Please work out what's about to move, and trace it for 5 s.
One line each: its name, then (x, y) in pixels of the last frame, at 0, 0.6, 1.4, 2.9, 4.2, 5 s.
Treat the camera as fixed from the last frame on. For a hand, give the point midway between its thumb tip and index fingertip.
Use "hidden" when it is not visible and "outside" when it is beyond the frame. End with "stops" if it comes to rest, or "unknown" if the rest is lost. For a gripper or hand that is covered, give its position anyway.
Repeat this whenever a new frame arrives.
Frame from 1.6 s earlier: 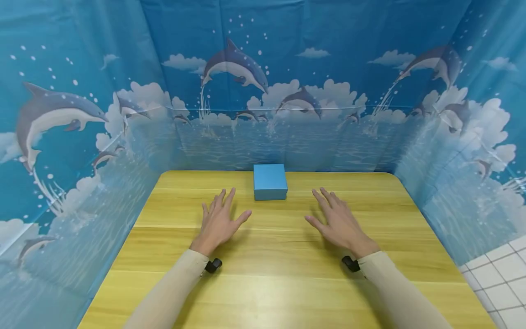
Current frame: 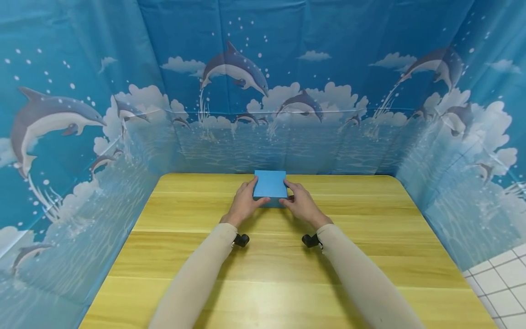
blue box base: (272, 202) (271, 212) (275, 228) (286, 254) (298, 254) (298, 254)
blue box lid: (270, 185) (270, 193) (273, 206) (282, 230) (283, 231) (283, 226)
left hand: (272, 186) (272, 195) (274, 210) (281, 235) (279, 230) (279, 227)
right hand: (289, 190) (289, 198) (293, 212) (304, 237) (302, 232) (303, 225)

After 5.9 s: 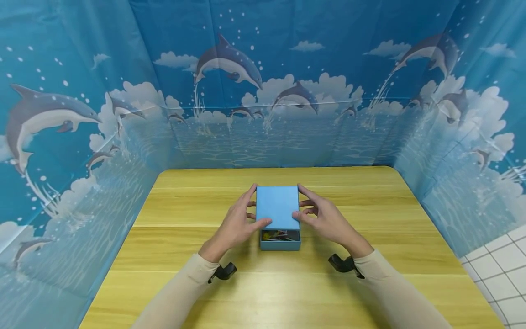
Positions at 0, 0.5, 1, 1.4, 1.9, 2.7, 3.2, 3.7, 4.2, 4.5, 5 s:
blue box lid: (278, 207) (275, 202) (268, 192) (260, 191) (246, 194) (226, 208) (226, 213) stops
left hand: (272, 202) (268, 197) (261, 192) (253, 193) (240, 195) (219, 213) (219, 225) (220, 227) (223, 217) (232, 216) (252, 219)
right hand: (303, 199) (302, 193) (295, 194) (287, 198) (275, 206) (249, 219) (245, 224) (245, 225) (245, 221) (249, 219) (266, 211)

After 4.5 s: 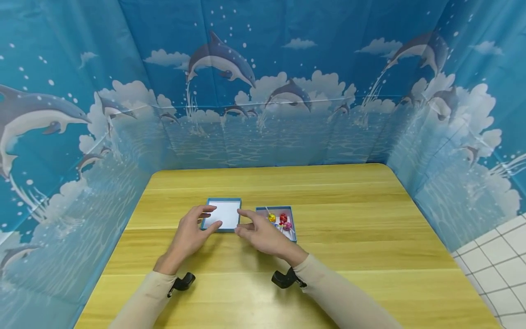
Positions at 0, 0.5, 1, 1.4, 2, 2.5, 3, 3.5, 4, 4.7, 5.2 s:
yellow and red lollipop: (272, 218) (272, 218) (272, 218) (272, 218) (272, 218) (271, 218) (272, 216) (273, 213) (275, 210) (280, 203) (287, 204)
left hand: (227, 216) (247, 218) (265, 220) (275, 223) stops
right hand: (244, 219) (261, 210) (275, 207) (274, 211) (279, 214) (280, 211) (283, 208) (288, 207) (294, 207) (303, 208) (311, 205)

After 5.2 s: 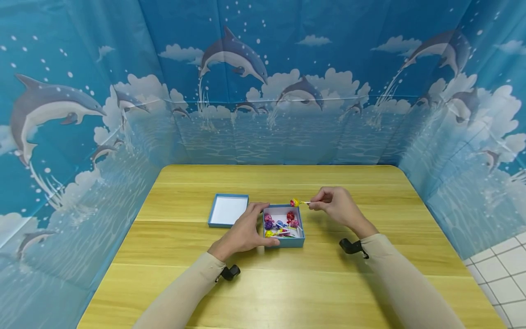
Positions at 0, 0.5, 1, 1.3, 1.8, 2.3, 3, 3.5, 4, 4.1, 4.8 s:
yellow and red lollipop: (295, 203) (304, 201) (309, 207) (310, 210) stops
right hand: (320, 205) (325, 202) (329, 205) (330, 207) (331, 210) (331, 211) (331, 211) (327, 205) (315, 204) (310, 205) (280, 218)

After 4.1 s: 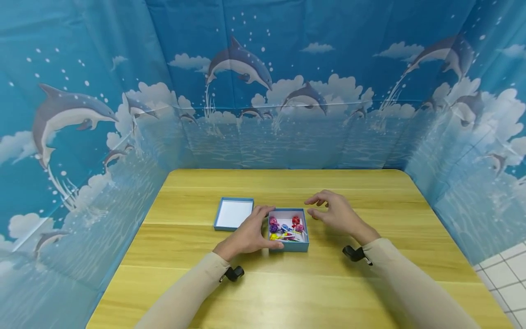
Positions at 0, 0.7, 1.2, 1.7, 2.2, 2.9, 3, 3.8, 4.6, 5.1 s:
pink lollipop: (274, 221) (274, 221) (273, 224) (274, 225) (275, 224) (280, 217) (282, 214) (305, 205) (320, 217) (321, 221)
right hand: (315, 208) (284, 221) (280, 224) (281, 229) (284, 225) (289, 219) (291, 217) (310, 205) (325, 217) (326, 222)

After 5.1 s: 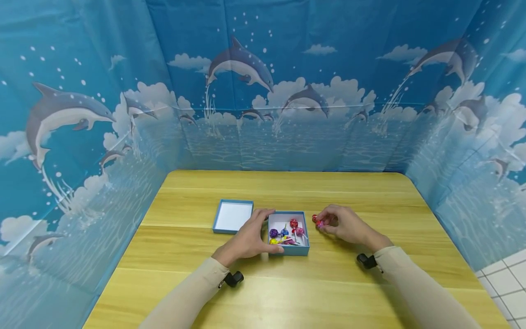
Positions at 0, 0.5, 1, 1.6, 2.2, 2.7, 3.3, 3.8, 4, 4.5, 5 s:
blue lollipop: (284, 232) (284, 232) (284, 232) (284, 232) (284, 232) (284, 232) (284, 232) (285, 233) (285, 231) (286, 226) (293, 222)
right hand: (327, 225) (325, 227) (325, 227) (326, 225) (317, 220) (304, 223) (291, 227) (292, 227) (293, 225) (297, 219) (312, 216)

